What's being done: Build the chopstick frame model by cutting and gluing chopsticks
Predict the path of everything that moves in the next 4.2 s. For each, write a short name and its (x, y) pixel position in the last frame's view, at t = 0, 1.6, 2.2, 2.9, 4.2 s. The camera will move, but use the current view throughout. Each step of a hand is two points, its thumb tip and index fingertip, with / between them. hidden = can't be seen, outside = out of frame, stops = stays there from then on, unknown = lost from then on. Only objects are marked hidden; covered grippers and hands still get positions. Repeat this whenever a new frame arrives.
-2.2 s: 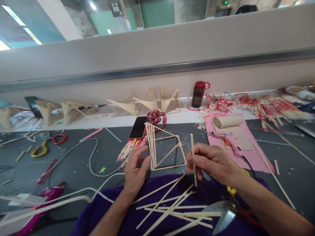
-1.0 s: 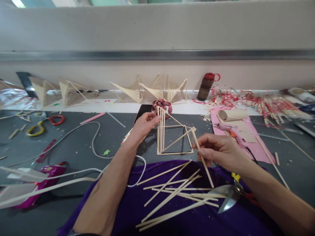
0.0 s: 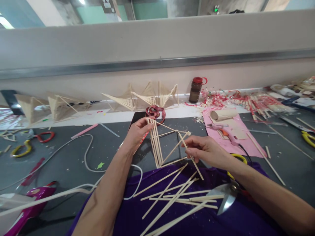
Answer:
single wooden chopstick: (190, 155) (213, 138) (196, 167) (192, 162) (192, 161)
chopstick frame model: (167, 144) (173, 140) stops
left hand: (154, 124)/(155, 119) (162, 141)/(160, 133) (203, 169)/(199, 170) (197, 162)/(195, 161) (199, 161)/(196, 160)
right hand: (187, 152)/(182, 151) (212, 121)/(208, 120) (233, 125)/(227, 128) (237, 140)/(234, 136) (226, 133)/(232, 135)

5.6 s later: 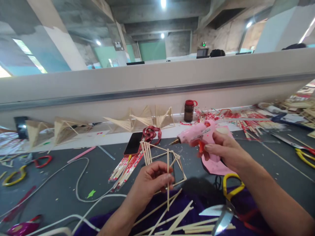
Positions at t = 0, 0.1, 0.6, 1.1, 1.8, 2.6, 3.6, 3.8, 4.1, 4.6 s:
single wooden chopstick: (168, 179) (166, 176) (161, 167) (160, 167) (160, 167) (151, 165) (136, 155) stops
pink hot glue gun: (198, 135) (195, 138) (197, 136) (197, 139) (198, 139) (201, 136) (178, 169) (176, 171) (175, 172) (175, 173)
left hand: (173, 175)/(172, 173) (171, 174)/(170, 172) (163, 170)/(164, 168) (162, 169)/(164, 168) (162, 170)/(164, 168) (153, 160)/(154, 156) (134, 148)/(133, 148) stops
right hand: (204, 148)/(201, 143) (202, 149)/(204, 148) (204, 147)/(205, 146) (204, 150)/(205, 149) (203, 150)/(204, 150) (203, 148)/(202, 148) (187, 178)/(187, 180) (187, 181)/(182, 172) (186, 179)/(179, 173) (185, 180)/(178, 173)

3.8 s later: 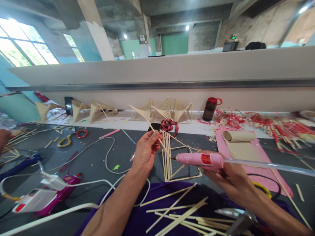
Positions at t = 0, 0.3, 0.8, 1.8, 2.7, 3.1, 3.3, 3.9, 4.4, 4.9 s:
single wooden chopstick: (160, 140) (160, 141) (160, 141) (161, 140) (157, 135) (159, 136) (160, 137) (178, 155) (182, 158) (178, 144)
pink hot glue gun: (202, 161) (201, 161) (200, 163) (201, 161) (243, 121) (238, 122) (240, 122) (246, 149) (257, 160) (257, 160)
left hand: (159, 134)/(158, 134) (160, 133)/(159, 133) (160, 133)/(159, 134) (161, 134)/(159, 134) (159, 132)/(157, 131) (162, 133)/(160, 131) (164, 134)/(161, 132) (181, 149)/(179, 148) (185, 155)/(184, 154) (177, 149)/(178, 138)
right hand: (209, 173)/(203, 164) (209, 172)/(202, 165) (207, 172)/(199, 165) (208, 172)/(198, 159) (245, 141)/(237, 130) (244, 147)/(234, 130) (247, 144)/(238, 129) (252, 156)/(257, 164) (194, 160)/(188, 159) (179, 146)/(180, 150)

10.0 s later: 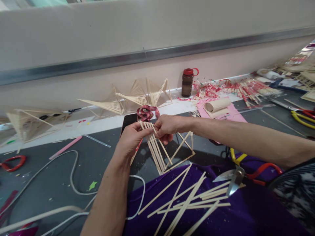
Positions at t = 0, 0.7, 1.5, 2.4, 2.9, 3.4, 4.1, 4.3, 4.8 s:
right hand: (157, 139)/(159, 138) (157, 139)/(157, 139) (157, 139)/(159, 139) (156, 140)/(158, 140) (157, 141)/(158, 140) (157, 142)/(159, 141) (188, 192)/(194, 196) (175, 176)/(174, 169) (167, 168)/(168, 168)

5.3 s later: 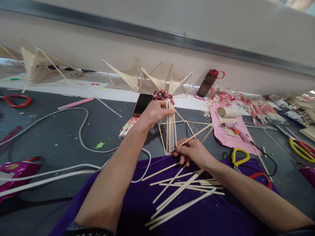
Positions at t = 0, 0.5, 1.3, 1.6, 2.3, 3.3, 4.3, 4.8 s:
left hand: (175, 112)/(174, 111) (175, 112)/(174, 111) (176, 112)/(174, 111) (176, 112)/(174, 110) (175, 112)/(174, 110) (180, 107)/(175, 104) (176, 108)/(172, 105) (176, 107)/(172, 105)
right hand: (176, 148)/(176, 148) (175, 148)/(175, 148) (174, 149)/(175, 149) (175, 149)/(175, 149) (175, 149)/(175, 149) (222, 98)/(214, 102) (181, 108)/(173, 106) (180, 108)/(172, 107)

